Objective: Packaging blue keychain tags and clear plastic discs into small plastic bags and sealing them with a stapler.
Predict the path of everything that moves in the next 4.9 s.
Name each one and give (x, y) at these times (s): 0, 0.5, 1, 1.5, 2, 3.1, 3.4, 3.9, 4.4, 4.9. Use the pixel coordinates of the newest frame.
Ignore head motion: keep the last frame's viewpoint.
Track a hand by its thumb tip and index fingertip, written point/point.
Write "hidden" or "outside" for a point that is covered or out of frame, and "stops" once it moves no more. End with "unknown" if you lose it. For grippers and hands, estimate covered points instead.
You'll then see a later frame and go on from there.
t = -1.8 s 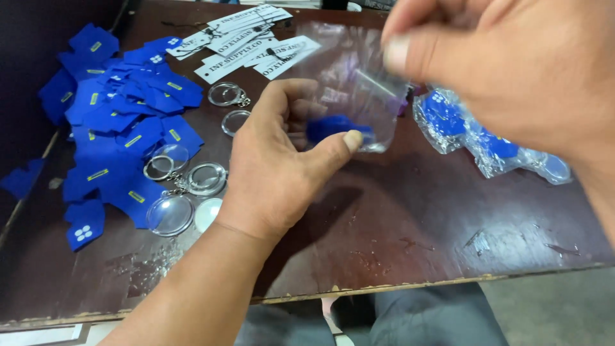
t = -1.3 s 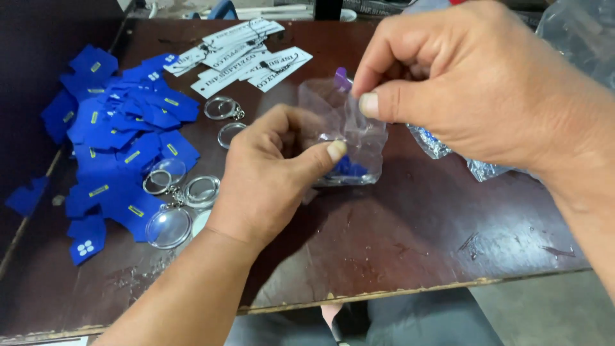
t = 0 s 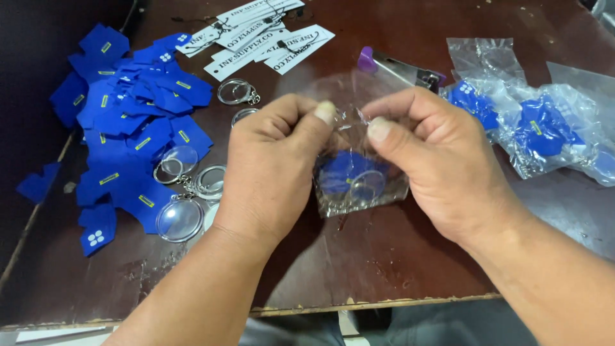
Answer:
clear bag with blue tag and keychain: (357, 159) (368, 156) (380, 145) (370, 153) (374, 151) (374, 135) (372, 133) (381, 158) (385, 142) (390, 136)
left hand: (329, 111)/(331, 138) (328, 106)/(339, 125) (351, 100)/(352, 118) (336, 107)/(340, 127) (363, 98)/(356, 104) (342, 84)/(341, 93) (347, 82)/(345, 91) (327, 93)/(336, 80) (317, 64)/(327, 56) (391, 94)/(374, 117)
right hand: (373, 127)/(364, 123) (383, 126)/(374, 117) (400, 120)/(404, 101) (394, 127)/(385, 109) (396, 130)/(381, 109) (393, 135)/(387, 119) (383, 138)/(384, 107) (408, 139)/(392, 120) (413, 132)/(401, 111) (416, 126)/(401, 102)

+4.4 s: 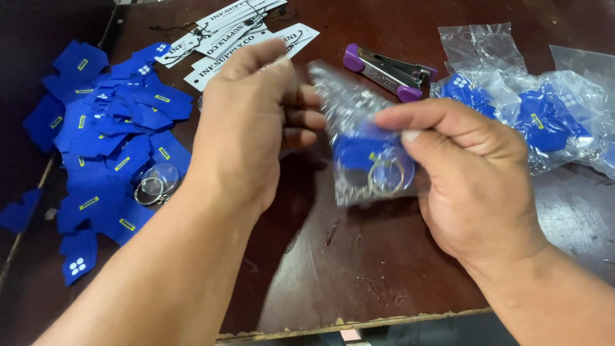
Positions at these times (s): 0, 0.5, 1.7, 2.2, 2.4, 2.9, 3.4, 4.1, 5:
clear bag with blue tag and keychain: (370, 149) (373, 144) (375, 192) (374, 178) (378, 176) (374, 173) (386, 176) (349, 165) (346, 182)
left hand: (290, 72)/(302, 61) (369, 101)/(353, 125) (386, 123)/(344, 171) (356, 133)/(339, 156) (355, 135)/(345, 156) (346, 128)/(352, 129) (333, 138)/(375, 122) (305, 132)/(336, 125) (319, 146)/(324, 157)
right hand: (400, 137)/(385, 116) (402, 130)/(383, 107) (371, 93)/(360, 89) (369, 121)/(360, 115) (368, 124)/(363, 120) (368, 130)/(365, 122) (383, 126)/(385, 108) (357, 129)/(346, 132) (349, 150)/(335, 150)

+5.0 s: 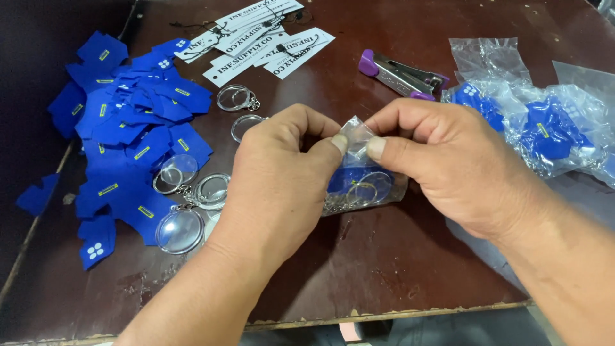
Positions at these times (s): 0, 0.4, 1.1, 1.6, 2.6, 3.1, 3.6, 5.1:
clear bag with blue tag and keychain: (363, 178) (368, 188) (373, 194) (374, 191) (375, 183) (381, 188) (381, 190) (402, 213)
purple and metal stapler: (404, 77) (404, 77) (404, 77) (404, 77) (459, 37) (446, 103) (444, 94) (410, 102)
left hand: (340, 141)/(345, 153) (349, 138)/(348, 153) (352, 150)/(359, 155) (361, 146)/(354, 164) (351, 151)/(353, 165) (352, 154)/(352, 169) (352, 153)/(354, 170) (384, 170)/(365, 173)
right hand: (366, 147)/(353, 147) (358, 143)/(355, 143) (361, 146)/(358, 153) (370, 150)/(366, 143) outside (459, 59)/(420, 72) (448, 58)/(433, 65) (414, 51)/(410, 91)

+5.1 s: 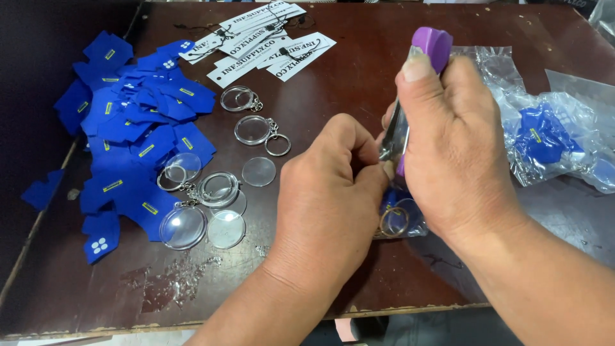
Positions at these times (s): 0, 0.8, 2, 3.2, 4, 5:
clear bag with blue tag and keychain: (400, 211) (406, 219) (386, 185) (499, 148) stops
purple and metal stapler: (408, 106) (407, 121) (354, 137) (359, 148) (343, 160) (343, 160)
empty clear plastic bag: (490, 67) (490, 67) (490, 67) (480, 70) (360, 123) (331, 129)
left hand: (382, 171)/(364, 173) (375, 180)/(372, 177) (356, 155)/(351, 135) (373, 185)/(368, 170) (352, 137)/(344, 144) (278, 128)/(277, 128)
right hand: (413, 57)/(408, 96) (409, 73)/(414, 119) (378, 146)/(369, 115) (485, 63)/(492, 59) (380, 133)/(386, 120) (398, 146)/(398, 136)

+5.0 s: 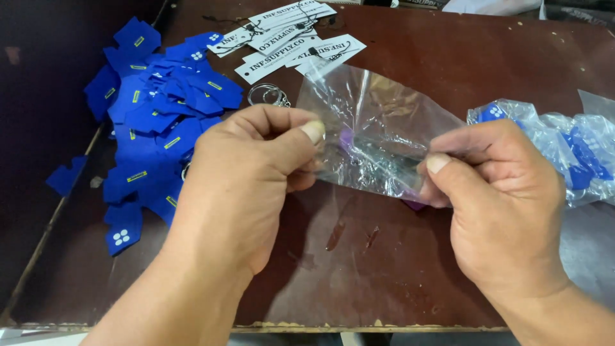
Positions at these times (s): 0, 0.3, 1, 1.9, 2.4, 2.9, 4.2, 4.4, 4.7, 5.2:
purple and metal stapler: (384, 165) (384, 165) (384, 165) (389, 165) (402, 122) (409, 126) stops
empty clear plastic bag: (380, 135) (378, 161) (375, 227) (379, 239) (372, 212) (381, 198) (445, 179) (432, 170) (430, 165) (395, 183)
left hand: (318, 129)/(317, 129) (318, 129)/(334, 131) (360, 158)/(350, 177) (352, 177)/(357, 200) (341, 165)/(345, 188) (354, 158)/(360, 172) (429, 212)/(428, 183) (411, 225)/(438, 160) (386, 210)/(409, 123) (397, 164)/(391, 170)
right hand: (437, 156)/(439, 146) (432, 122)/(469, 36) (375, 130)/(385, 136) (408, 167)/(392, 138) (405, 135)/(400, 102) (401, 135)/(398, 123) (444, 219)/(405, 208) (443, 238)/(392, 220) (433, 228)/(376, 214) (426, 137)/(427, 141)

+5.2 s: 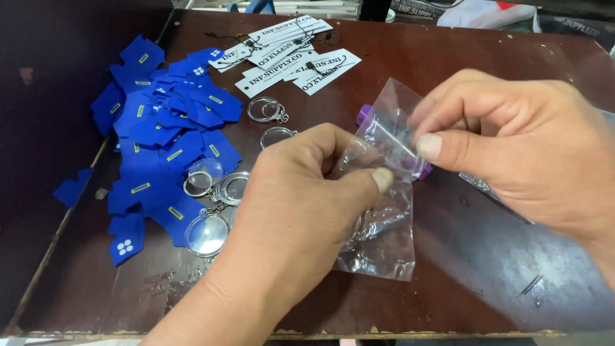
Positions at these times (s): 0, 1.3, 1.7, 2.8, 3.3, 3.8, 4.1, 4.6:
empty clear plastic bag: (382, 192) (391, 240) (399, 253) (401, 254) (400, 256) (396, 256) (390, 259) (392, 250)
clear round keychain: (264, 110) (256, 108) (337, 49) (419, 175) (419, 183) (411, 189) (414, 174) (451, 136)
left hand: (387, 174)/(382, 180) (365, 206)/(353, 221) (373, 203)/(360, 219) (395, 198)/(375, 215) (397, 198)/(381, 211) (391, 199)/(389, 209) (384, 192)/(383, 209) (380, 193)/(372, 205)
right hand: (414, 148)/(415, 152) (252, 113)/(274, 98) (331, 51)/(344, 57) (427, 168)/(422, 149) (429, 173)/(420, 158) (422, 174)/(407, 170) (420, 158)/(404, 153) (459, 118)/(475, 99)

